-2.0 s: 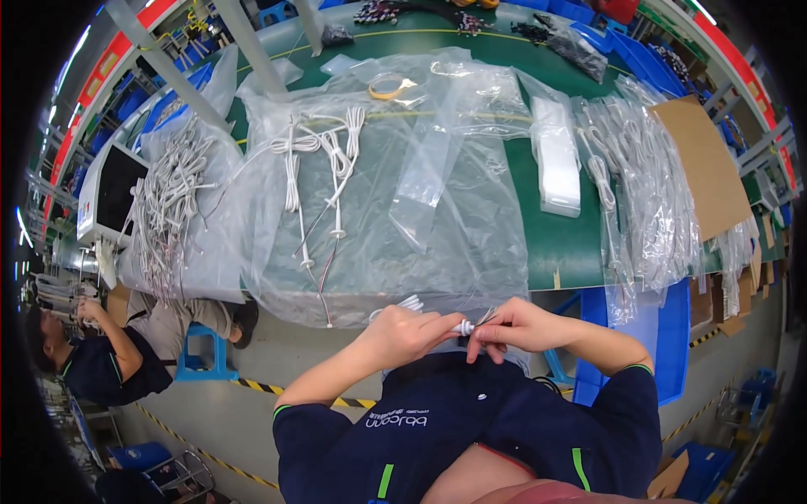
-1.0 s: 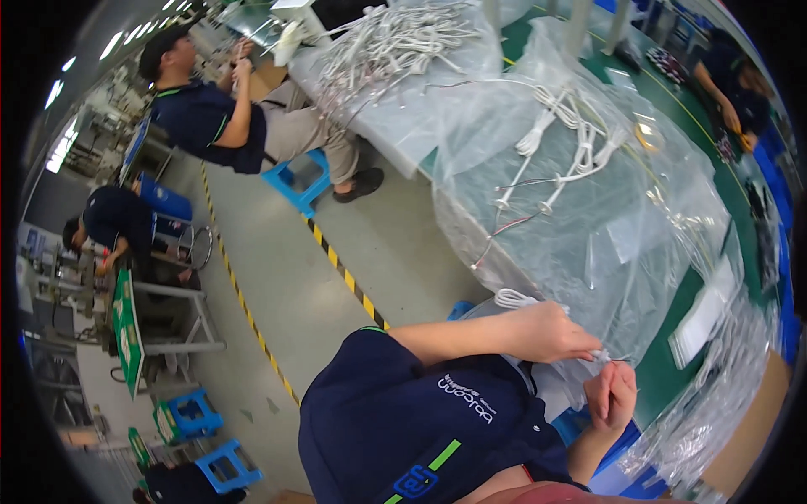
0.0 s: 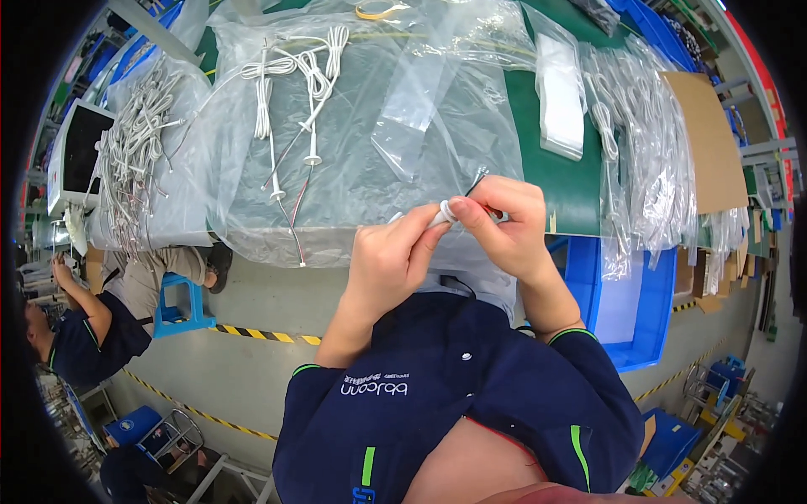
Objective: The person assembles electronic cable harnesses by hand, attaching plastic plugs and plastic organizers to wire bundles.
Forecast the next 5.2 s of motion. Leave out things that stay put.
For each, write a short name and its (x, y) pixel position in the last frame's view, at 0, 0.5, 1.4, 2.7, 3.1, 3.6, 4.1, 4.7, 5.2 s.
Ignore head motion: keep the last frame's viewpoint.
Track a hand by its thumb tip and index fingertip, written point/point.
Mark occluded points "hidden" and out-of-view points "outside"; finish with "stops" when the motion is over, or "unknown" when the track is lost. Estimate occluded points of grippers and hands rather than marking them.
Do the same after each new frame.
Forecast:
white cable harness with round plug: (446, 212) (446, 244) (473, 275) (486, 273) (477, 271) (482, 299) (448, 282) (451, 263) (442, 279)
left hand: (442, 227)/(442, 212) (438, 256)/(435, 246) (476, 283)/(462, 267) (479, 288)/(479, 277) (472, 288)/(473, 281) (474, 317)/(474, 314) (442, 299)/(442, 288) (443, 276)/(430, 270) (435, 290)/(418, 281)
right hand: (449, 203)/(469, 217) (469, 223)/(483, 266) (482, 268)/(501, 269) (519, 246)/(498, 285) (496, 276)/(514, 298) (519, 292)/(512, 324) (479, 287)/(482, 290) (486, 278)/(483, 264) (469, 275)/(479, 270)

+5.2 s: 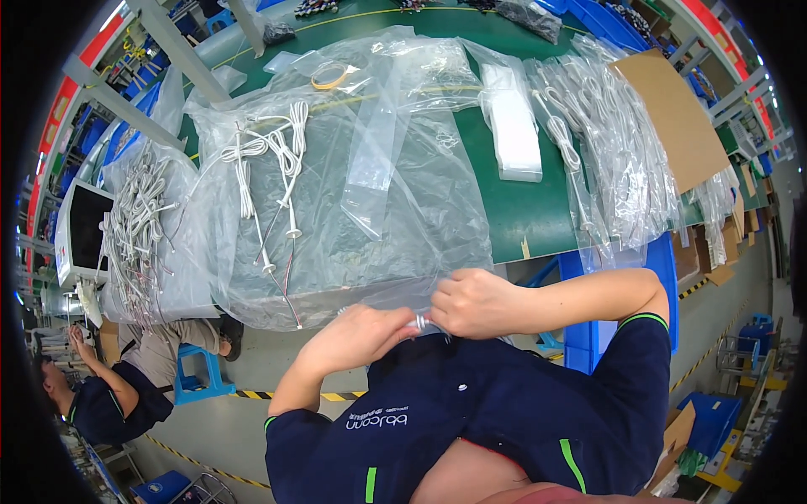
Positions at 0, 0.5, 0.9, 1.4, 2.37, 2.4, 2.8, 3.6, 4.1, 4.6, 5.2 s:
white cable harness with round plug: (420, 323) (428, 351) (432, 334) (427, 345) (428, 322) (428, 322) (420, 314) (437, 337) (432, 307) (435, 334) (435, 340)
left hand: (414, 333)/(398, 328) (421, 362)/(410, 353) (425, 347)/(410, 337) (420, 356)/(407, 349) (426, 338)/(414, 330) (426, 336)/(414, 330) (424, 327)/(414, 321) (438, 350)/(427, 340) (432, 322)/(412, 316) (428, 343)/(415, 331) (426, 350)/(420, 340)
right hand: (445, 314)/(454, 308) (452, 365)/(476, 353) (454, 326)/(448, 313) (467, 336)/(448, 325) (438, 325)/(454, 308) (438, 325)/(452, 307) (436, 306)/(428, 323) (441, 333)/(444, 347) (444, 316)/(447, 304) (451, 344)/(469, 324) (453, 349)/(468, 332)

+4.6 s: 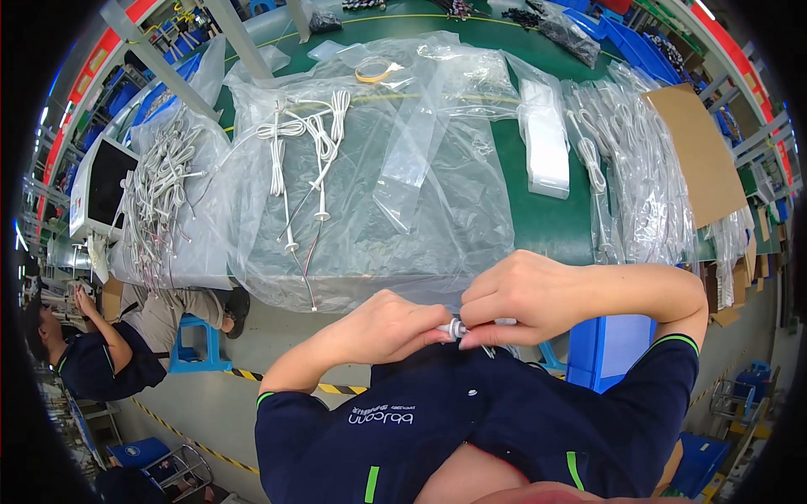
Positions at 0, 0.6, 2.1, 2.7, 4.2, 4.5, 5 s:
white cable harness with round plug: (455, 329) (456, 333) (459, 320) (468, 314) (472, 316) (468, 309) (430, 225)
left hand: (446, 337)/(435, 325) (445, 343)/(439, 333) (450, 333)/(445, 322) (460, 326)/(452, 318) (465, 328)/(455, 320) (461, 321)/(455, 314) (438, 238)/(438, 232)
right hand: (471, 339)/(490, 322) (474, 342)/(489, 328) (477, 331)/(505, 322) (483, 312)/(521, 310) (500, 294)/(529, 303) (497, 282)/(528, 296) (450, 224)/(456, 195)

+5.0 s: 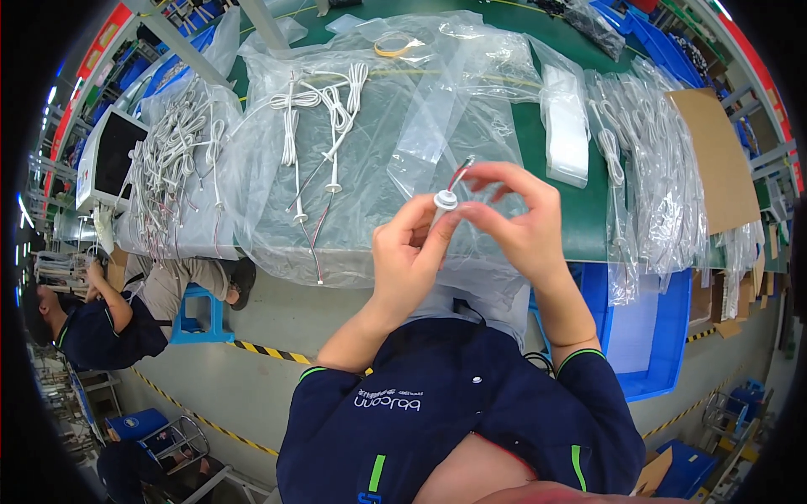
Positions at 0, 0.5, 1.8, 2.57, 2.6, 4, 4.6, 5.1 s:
white cable harness with round plug: (445, 200) (466, 218) (473, 214) (487, 222) (488, 222) (471, 212) (480, 219) (493, 227)
left hand: (453, 215)/(452, 209) (474, 234)/(477, 224) (478, 227)/(481, 213) (494, 238)/(502, 226) (494, 239)/(503, 227) (473, 224)/(470, 200) (483, 232)/(485, 212) (498, 243)/(500, 218)
right hand: (466, 201)/(474, 171) (487, 190)/(468, 173) (484, 200)/(479, 187) (498, 187)/(500, 178) (497, 188)/(500, 178) (498, 202)/(503, 191) (496, 198)/(505, 183) (504, 205)/(512, 191)

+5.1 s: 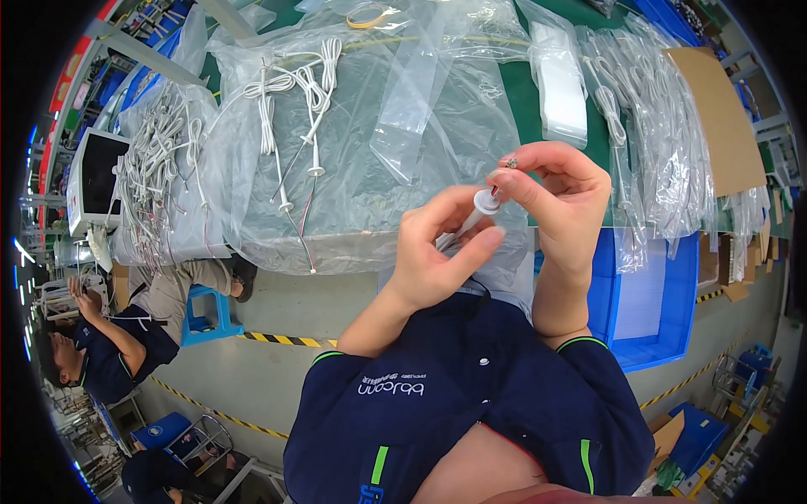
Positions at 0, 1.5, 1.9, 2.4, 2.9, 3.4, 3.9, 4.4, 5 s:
white cable harness with round plug: (487, 202) (471, 186) (474, 184) (465, 183) (463, 183) (472, 180) (418, 153) (468, 175) (470, 177)
left hand: (494, 219)/(495, 190) (457, 199)/(476, 189) (470, 201)/(485, 180) (464, 199)/(473, 178) (463, 196)/(478, 178) (469, 192)/(489, 182) (414, 163)/(434, 142) (461, 184)/(488, 180) (465, 188)/(485, 177)
right hand: (497, 177)/(505, 160) (495, 181)/(492, 155) (487, 180)/(495, 151) (477, 183)/(483, 150) (472, 188)/(481, 148) (484, 168)/(481, 150) (490, 151)/(471, 138) (501, 152)/(488, 145) (480, 177)/(478, 164)

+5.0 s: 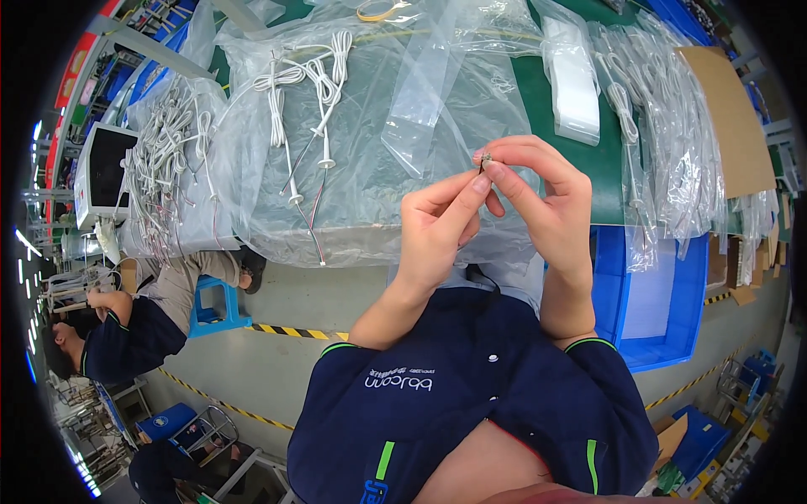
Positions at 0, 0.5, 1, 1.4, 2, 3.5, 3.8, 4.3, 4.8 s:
white cable harness with round plug: (482, 171) (454, 163) (495, 178) (490, 182) (490, 179) (485, 179) (488, 179) (478, 174) (476, 192)
left hand: (477, 183)/(497, 172) (461, 175)/(473, 160) (489, 197)/(505, 185) (487, 196)/(508, 192) (487, 192)/(497, 169) (479, 188)/(499, 188) (483, 187)/(503, 194) (475, 183)/(494, 195) (475, 185)/(492, 188)
right hand: (492, 172)/(490, 158) (487, 158)/(487, 136) (502, 184)/(517, 153) (497, 185)/(503, 163) (505, 189)/(518, 170) (504, 183)/(518, 161) (502, 187)/(510, 161) (496, 185)/(500, 160) (500, 176)/(506, 166)

